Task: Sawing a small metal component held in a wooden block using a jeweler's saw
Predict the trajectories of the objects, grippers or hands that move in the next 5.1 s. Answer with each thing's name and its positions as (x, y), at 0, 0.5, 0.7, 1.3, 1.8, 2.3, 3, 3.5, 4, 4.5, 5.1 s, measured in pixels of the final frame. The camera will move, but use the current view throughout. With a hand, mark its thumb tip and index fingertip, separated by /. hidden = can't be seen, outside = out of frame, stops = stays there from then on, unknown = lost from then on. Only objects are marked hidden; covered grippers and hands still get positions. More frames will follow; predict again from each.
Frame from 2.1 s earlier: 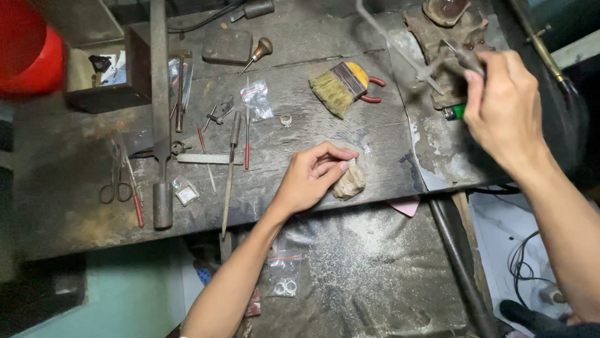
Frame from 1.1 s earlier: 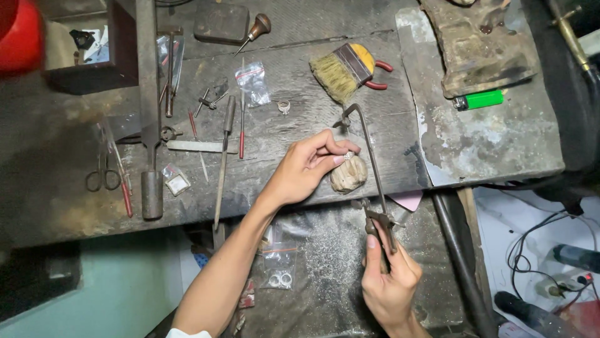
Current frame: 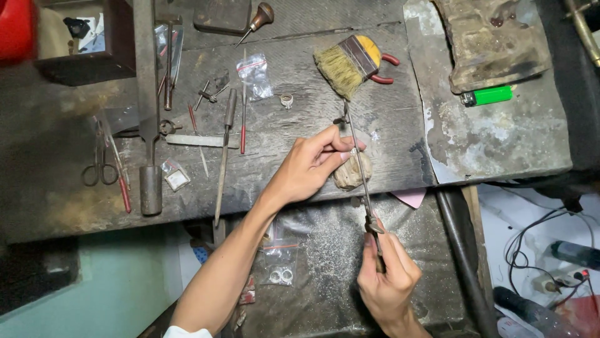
jeweler's saw: (364, 182) (364, 182) (363, 183) (364, 181) (361, 174) (361, 172) (363, 170) (363, 179) (423, 165) (394, 169) (413, 168)
left hand: (344, 154)/(342, 155) (344, 154)/(341, 155) (341, 154)/(340, 156) (343, 155)/(339, 155) (342, 154)/(342, 153) (341, 153)/(339, 152) (341, 154)/(336, 153) (341, 153)/(337, 153) (342, 155)/(340, 156) (349, 157)/(350, 155) (351, 158)/(355, 146)
right hand: (368, 236)/(370, 223) (368, 238)/(367, 255) (368, 237)/(371, 219) (369, 236)/(368, 223) (367, 226)/(366, 214) (368, 227)/(370, 211) (364, 226)/(370, 207) (367, 235)/(364, 223) (391, 239)/(404, 215) (388, 240)/(398, 217) (399, 236)/(404, 217)

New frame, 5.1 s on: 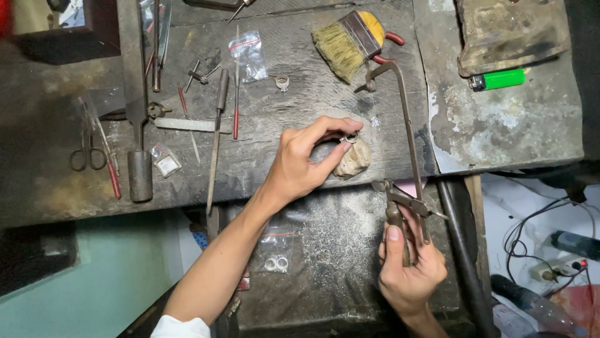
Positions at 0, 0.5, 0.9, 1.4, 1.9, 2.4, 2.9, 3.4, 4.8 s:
jeweler's saw: (412, 155) (408, 156) (385, 162) (376, 161) (374, 159) (369, 157) (394, 175) (361, 174) (340, 165)
left hand: (347, 144)/(351, 131) (347, 144)/(349, 131) (346, 144)/(342, 145) (343, 144)/(343, 145) (341, 145)/(345, 144) (339, 144)/(341, 144) (341, 145)/(339, 145) (341, 140)/(338, 143) (343, 141)/(354, 127)
right hand: (395, 226)/(401, 206) (392, 227)/(398, 207) (383, 231)/(393, 215) (378, 229)/(384, 208) (379, 226)/(386, 203) (376, 227)/(381, 206) (390, 247)/(400, 231) (377, 235)/(383, 216) (373, 222)/(371, 202)

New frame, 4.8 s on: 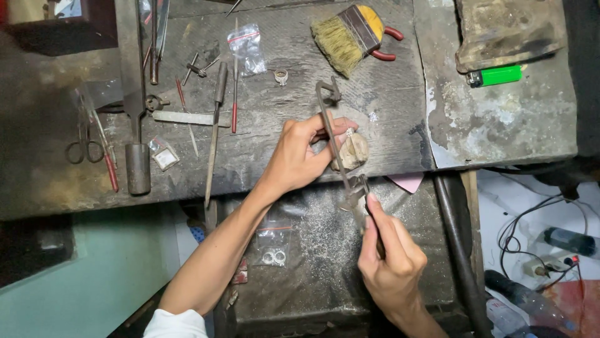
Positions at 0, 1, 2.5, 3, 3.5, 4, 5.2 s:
jeweler's saw: (339, 161) (365, 176) (408, 158) (377, 165) (360, 165) (363, 174) (364, 173)
left hand: (342, 138)/(353, 124) (339, 139)/(341, 140) (345, 139)/(343, 136) (345, 139)/(344, 136) (343, 138)/(338, 142) (341, 139)/(342, 140) (343, 137)/(341, 132)
right hand: (372, 219)/(370, 198) (378, 236)/(386, 217) (396, 228)/(397, 223) (382, 231)/(393, 218) (374, 224)/(379, 203) (377, 236)/(384, 219) (379, 238)/(385, 218)

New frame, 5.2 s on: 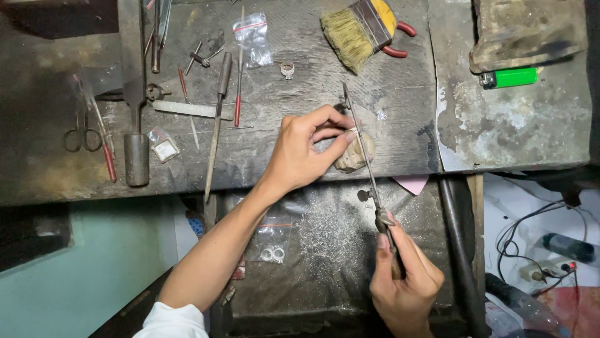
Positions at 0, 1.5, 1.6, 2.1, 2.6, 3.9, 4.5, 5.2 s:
jeweler's saw: (370, 173) (366, 171) (365, 166) (365, 156) (371, 170) (376, 175) (429, 159) (388, 169)
left hand: (351, 135)/(349, 130) (345, 137)/(346, 139) (344, 137)/(346, 141) (349, 137)/(342, 143) (349, 135)/(344, 139) (350, 138)/(343, 140) (352, 138)/(353, 134) (356, 142)/(355, 134)
right hand: (383, 239)/(390, 219) (382, 231)/(385, 210) (382, 228)/(384, 207) (382, 222)/(385, 198) (387, 236)/(393, 215) (392, 244)/(400, 223) (410, 233)/(419, 211) (392, 236)/(400, 218)

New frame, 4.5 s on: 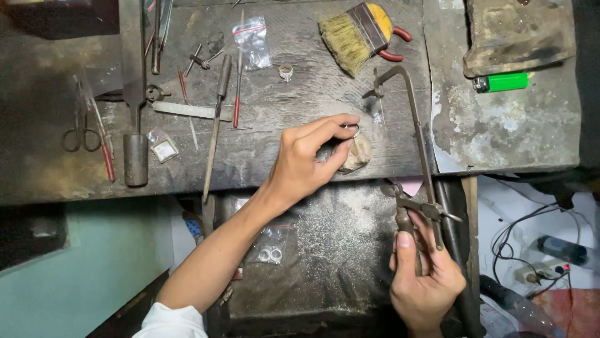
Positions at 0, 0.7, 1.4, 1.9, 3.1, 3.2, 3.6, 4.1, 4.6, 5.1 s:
jeweler's saw: (424, 161) (384, 170) (366, 175) (366, 175) (354, 163) (354, 159) (367, 152) (365, 176) (365, 162) (369, 181)
left hand: (349, 140)/(349, 136) (352, 144)/(352, 136) (350, 142)/(344, 141) (350, 141)/(345, 139) (347, 142)/(359, 128) (349, 142)/(358, 132) (351, 141)/(347, 141) (349, 142)/(343, 146) (351, 143)/(348, 143) (349, 142)/(347, 142)
right hand: (405, 234)/(414, 212) (388, 237)/(396, 219) (380, 235)/(385, 215) (380, 237)/(385, 218) (380, 221)/(377, 201) (381, 220)/(377, 195) (379, 217)/(386, 195) (384, 242)/(384, 220) (380, 225)/(384, 204) (384, 247)/(389, 227)

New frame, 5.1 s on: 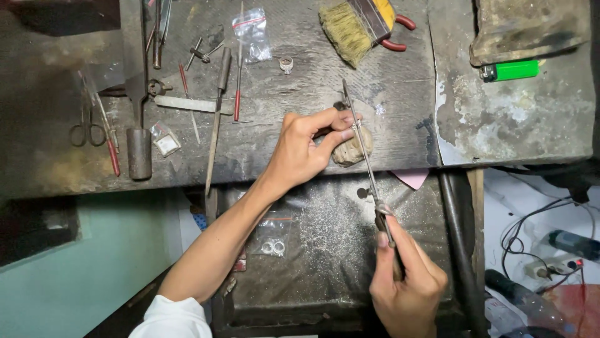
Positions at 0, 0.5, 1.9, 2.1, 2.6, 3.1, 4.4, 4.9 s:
jeweler's saw: (369, 171) (365, 165) (396, 159) (383, 161) (371, 160) (371, 159) (370, 166) (361, 164)
right hand: (384, 237)/(389, 217) (381, 228)/(382, 205) (387, 228)/(395, 208) (384, 230)/(395, 211) (380, 227)/(387, 209) (382, 225)/(390, 206) (384, 233)/(390, 216) (383, 227)/(382, 206)

